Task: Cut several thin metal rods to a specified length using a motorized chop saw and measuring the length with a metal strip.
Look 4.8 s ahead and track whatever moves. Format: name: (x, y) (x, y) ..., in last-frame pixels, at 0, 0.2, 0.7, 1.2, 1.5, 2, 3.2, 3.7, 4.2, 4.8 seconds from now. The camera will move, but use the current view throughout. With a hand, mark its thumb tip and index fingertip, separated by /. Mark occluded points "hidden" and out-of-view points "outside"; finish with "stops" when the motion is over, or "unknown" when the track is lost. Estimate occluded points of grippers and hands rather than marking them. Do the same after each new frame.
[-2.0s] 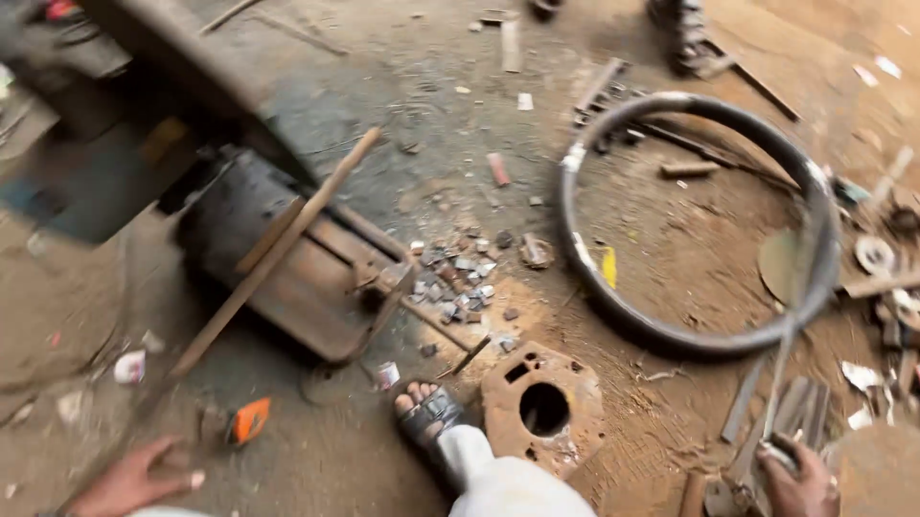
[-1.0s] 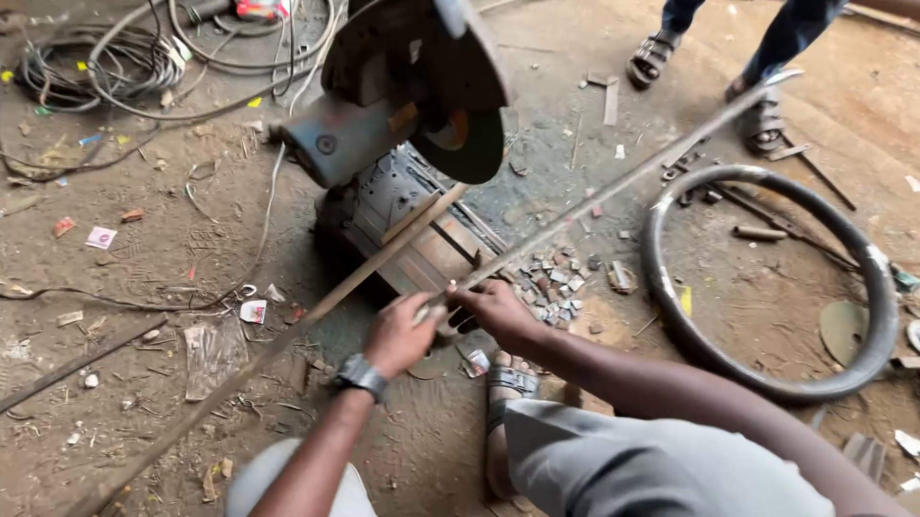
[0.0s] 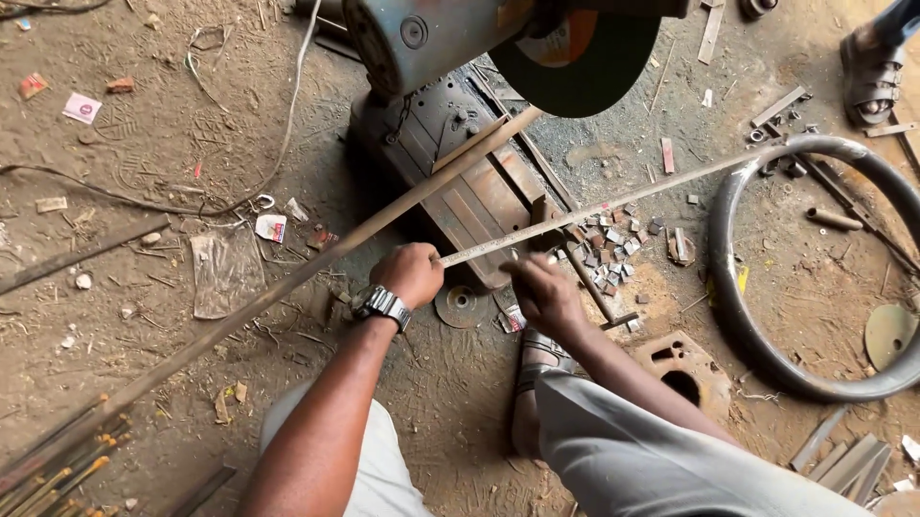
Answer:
tape measure with extended metal strip: (604, 205) (629, 206) (628, 221) (645, 221) (652, 225) (651, 225) (640, 228) (637, 229) (634, 232) (627, 235)
left hand: (437, 263)/(435, 265) (447, 261)/(445, 262) (452, 263)/(448, 263) (483, 273)/(466, 260) (481, 271)/(468, 264) (481, 273)/(472, 271) (478, 275)/(465, 275) (476, 276)/(466, 276) (472, 278)/(461, 277) (467, 279)/(456, 281)
right hand: (516, 275)/(506, 267) (508, 257)/(505, 226) (498, 274)/(503, 245) (495, 276)/(507, 248) (495, 280)/(504, 252) (493, 284)/(502, 256) (503, 279)/(511, 252) (515, 285)/(518, 251) (520, 284)/(521, 252) (522, 283)/(524, 254)

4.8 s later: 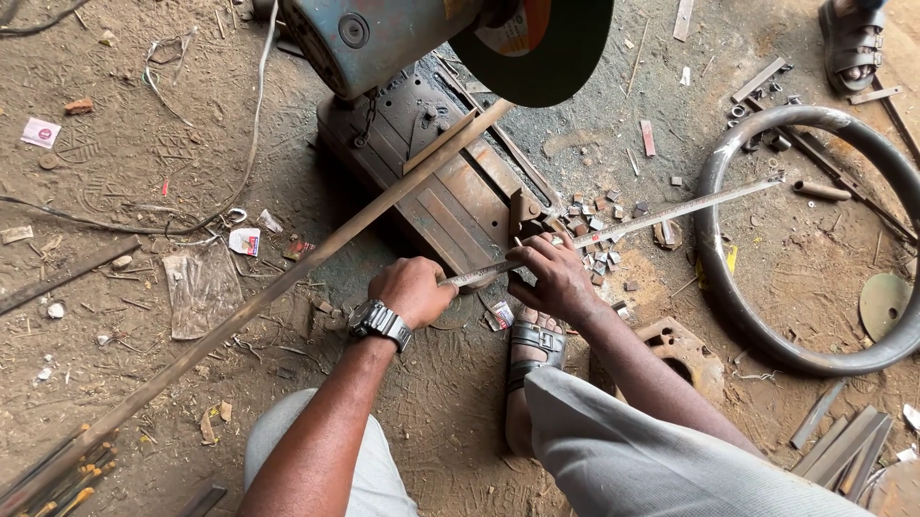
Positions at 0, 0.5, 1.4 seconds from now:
right hand: (511, 287)/(510, 257) (525, 288)/(524, 256) (533, 287)/(534, 262)

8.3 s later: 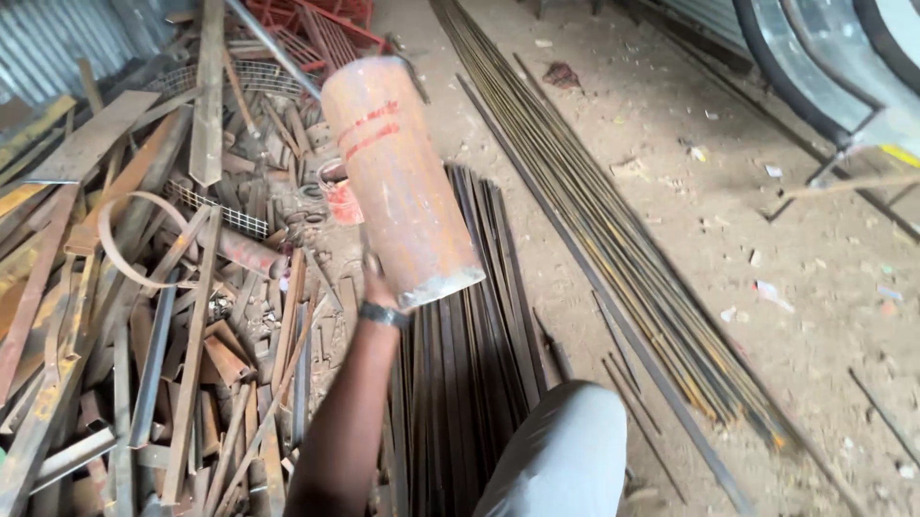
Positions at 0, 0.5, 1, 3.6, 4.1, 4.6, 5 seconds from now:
tape measure with extended metal strip: hidden hidden hidden hidden hidden (817, 332) outside
short wide rusty pipe: (401, 181) (469, 321) (497, 348) (252, 303) (207, 97) hidden hidden
left hand: (367, 237)/(413, 208) (488, 346)/(440, 290) (494, 392)/(452, 328) (228, 274)/(212, 270) (367, 139)/(348, 118) (744, 481)/(717, 402) outside/(911, 516)

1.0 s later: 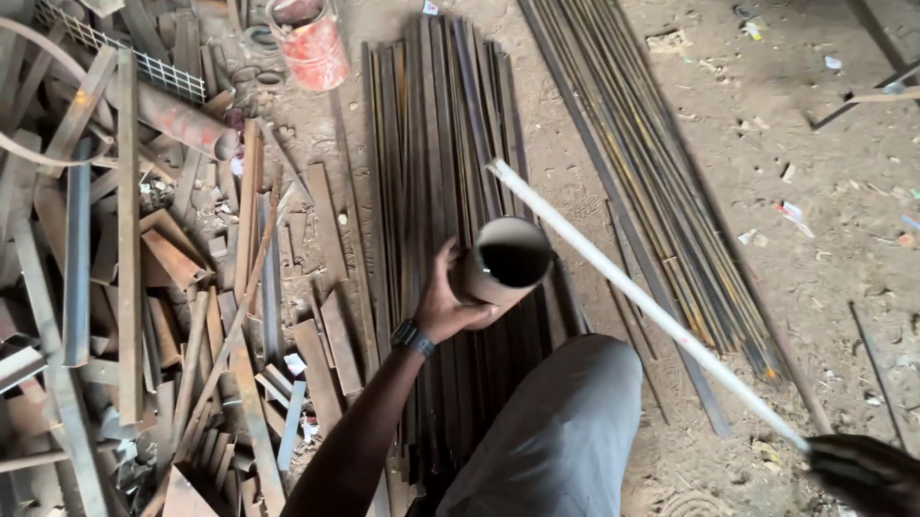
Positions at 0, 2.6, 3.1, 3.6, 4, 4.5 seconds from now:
tape measure with extended metal strip: hidden hidden hidden (890, 296) outside outside
short wide rusty pipe: (502, 269) (210, 196) outside hidden hidden hidden
left hand: (493, 314)/(452, 240) (181, 153)/(164, 146) outside (755, 444)/(742, 355) outside outside

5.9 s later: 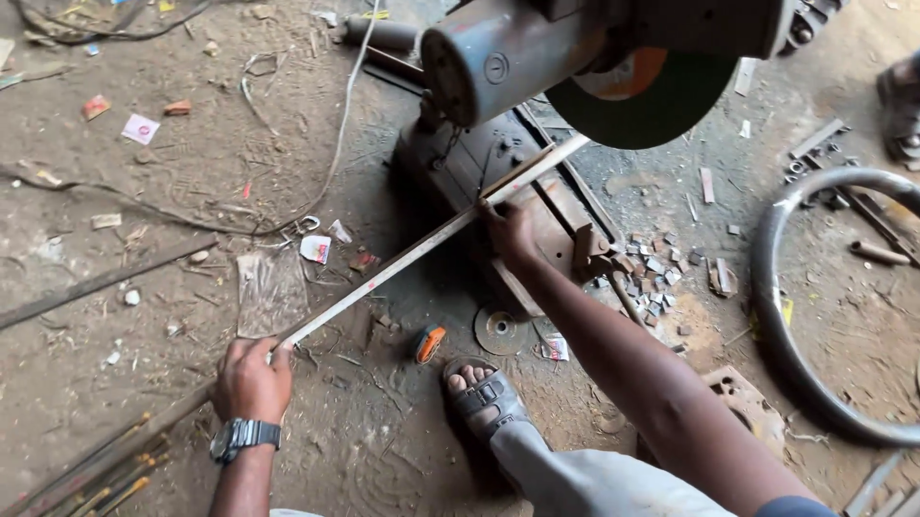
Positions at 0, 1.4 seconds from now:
right hand: (480, 200)/(483, 216) (469, 222)/(475, 217)

